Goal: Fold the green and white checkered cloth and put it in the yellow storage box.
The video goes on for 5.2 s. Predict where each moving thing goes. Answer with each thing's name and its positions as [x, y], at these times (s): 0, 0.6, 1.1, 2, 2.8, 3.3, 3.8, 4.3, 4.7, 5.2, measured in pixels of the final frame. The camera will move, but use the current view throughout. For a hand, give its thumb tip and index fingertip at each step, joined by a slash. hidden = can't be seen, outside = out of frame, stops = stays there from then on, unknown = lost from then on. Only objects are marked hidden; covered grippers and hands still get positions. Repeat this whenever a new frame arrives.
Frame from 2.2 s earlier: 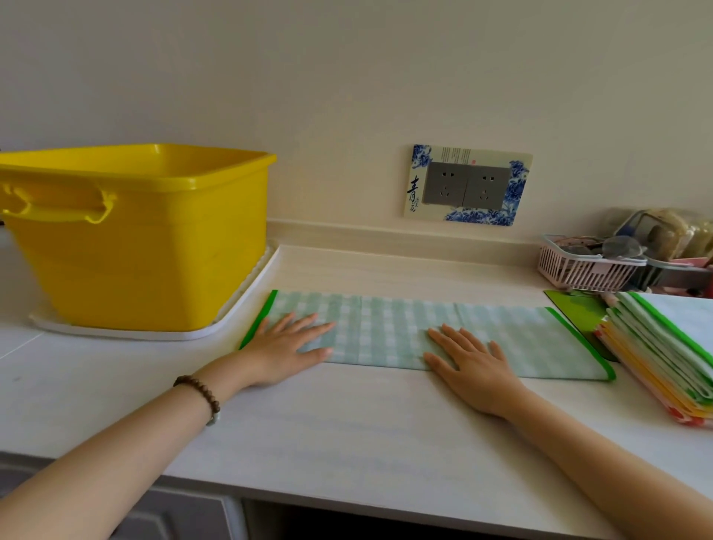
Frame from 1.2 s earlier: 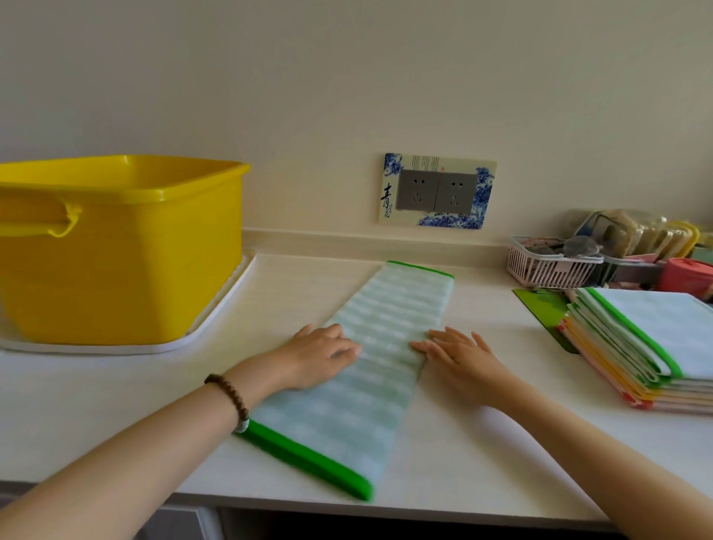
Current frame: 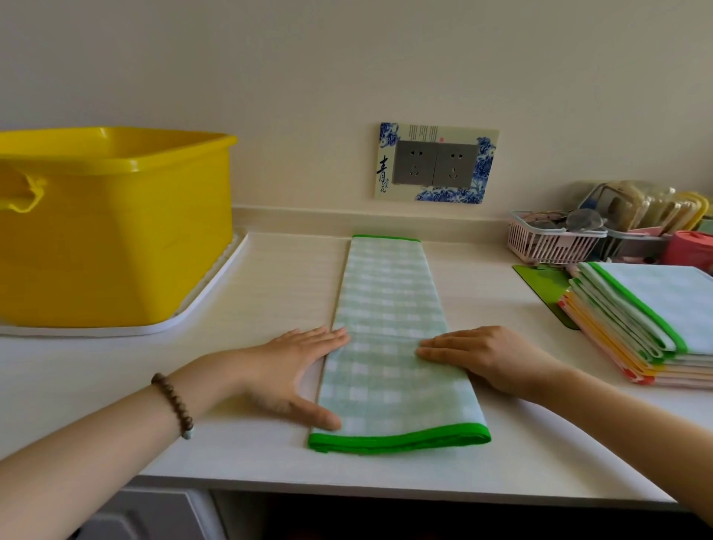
green and white checkered cloth: [390, 340] [403, 282] [391, 290] [391, 288] [391, 288] [391, 289] [400, 335] [408, 358] [406, 345] [402, 285]
left hand: [337, 423]/[352, 331] [338, 330]/[337, 316] [351, 320]/[336, 291] [376, 341]/[389, 326] [357, 341]/[365, 324] [363, 349]/[371, 324] [315, 355]/[393, 339] [335, 383]/[390, 346] [346, 363]/[371, 337] [355, 324]/[338, 333]
right hand: [449, 365]/[417, 348] [441, 315]/[438, 318] [426, 310]/[437, 312] [403, 344]/[385, 321] [441, 344]/[429, 311] [445, 326]/[433, 320] [470, 411]/[447, 372] [459, 411]/[425, 365] [467, 375]/[432, 351] [443, 319]/[450, 326]

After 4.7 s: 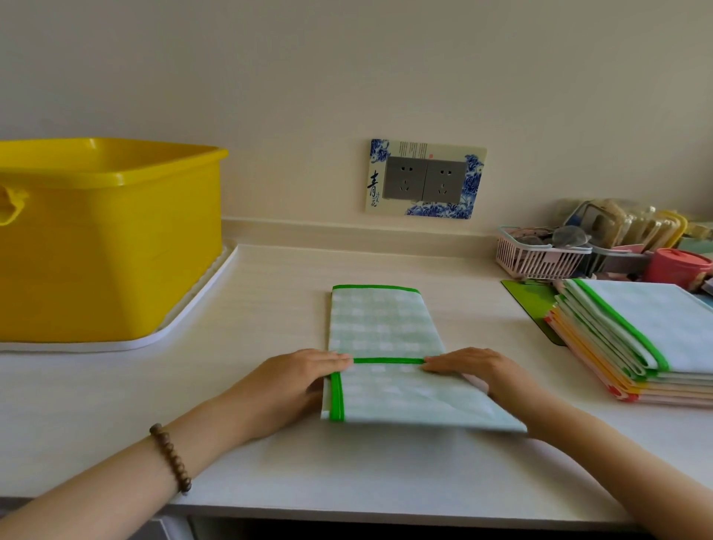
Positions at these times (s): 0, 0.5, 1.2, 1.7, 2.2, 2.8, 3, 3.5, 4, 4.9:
green and white checkered cloth: [392, 362] [389, 301] [390, 318] [377, 318] [377, 318] [377, 318] [377, 318] [377, 318] [377, 318] [435, 340]
left hand: [333, 380]/[358, 353] [343, 339]/[325, 349] [364, 322]/[363, 299] [363, 324]/[363, 303] [365, 294]/[363, 277] [361, 301]/[356, 282] [361, 301]/[355, 282] [360, 300]/[355, 282] [358, 333]/[339, 305] [395, 348]/[377, 315]
right hand: [455, 392]/[419, 368] [431, 335]/[438, 342] [423, 327]/[434, 306] [375, 311]/[373, 294] [387, 314]/[399, 293] [368, 295]/[365, 281] [371, 300]/[380, 283] [403, 302]/[417, 285] [377, 335]/[411, 298] [476, 345]/[473, 331]

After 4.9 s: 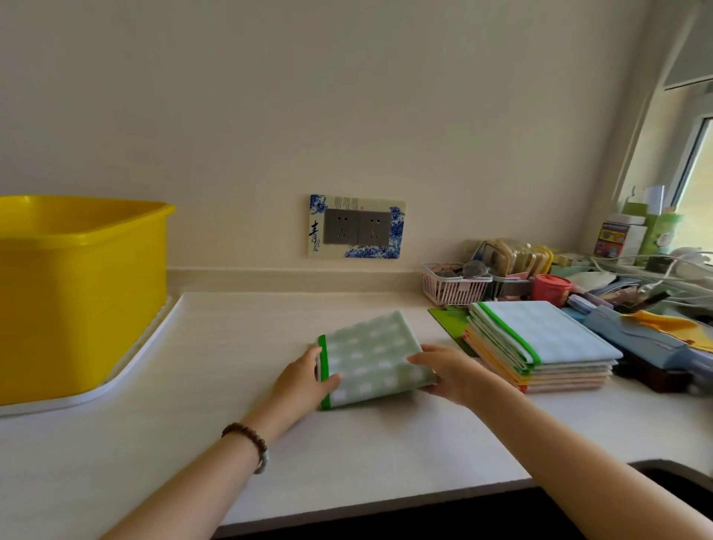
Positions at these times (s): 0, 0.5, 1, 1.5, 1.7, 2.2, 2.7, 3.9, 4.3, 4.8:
green and white checkered cloth: [373, 360] [483, 308] [559, 282] [559, 321] [556, 326] [547, 326] [499, 328] [368, 280] [336, 207] [229, 73]
stack of folded cloths: [540, 345] [540, 345] [540, 345] [540, 345] [540, 345] [526, 382] [480, 384] [362, 350] hidden hidden
left hand: [342, 373]/[325, 346] [435, 317]/[413, 319] [513, 281]/[509, 288] [516, 315]/[509, 325] [523, 309]/[484, 321] [510, 317]/[520, 334] [456, 320]/[468, 337] [350, 267]/[345, 289] [320, 186]/[324, 212] [177, 73]/[189, 75]
right hand: [407, 361]/[405, 351] [510, 304]/[505, 289] [580, 283]/[579, 277] [571, 319]/[574, 314] [569, 317]/[576, 324] [564, 326]/[562, 339] [509, 316]/[503, 346] [388, 255]/[377, 271] [348, 201]/[344, 212] [246, 56]/[243, 73]

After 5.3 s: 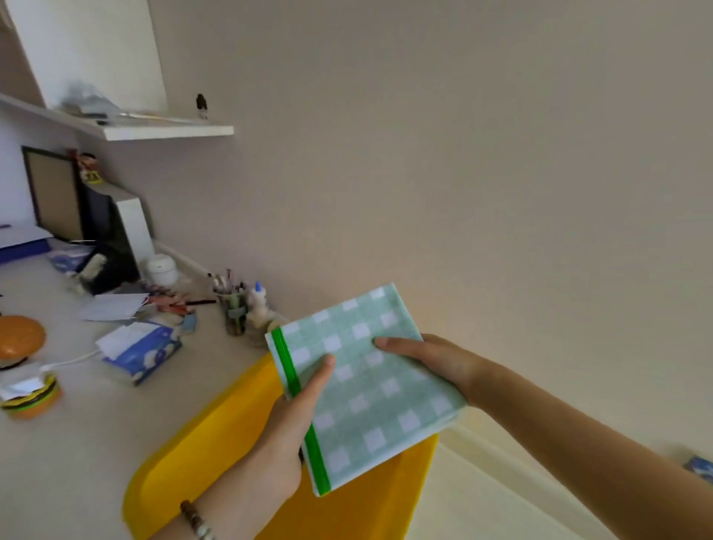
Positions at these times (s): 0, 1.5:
green and white checkered cloth: [363, 387] [336, 442]
left hand: [303, 343]/[299, 359] [310, 437]/[283, 473]
right hand: [376, 341]/[372, 351] [324, 411]/[330, 415]

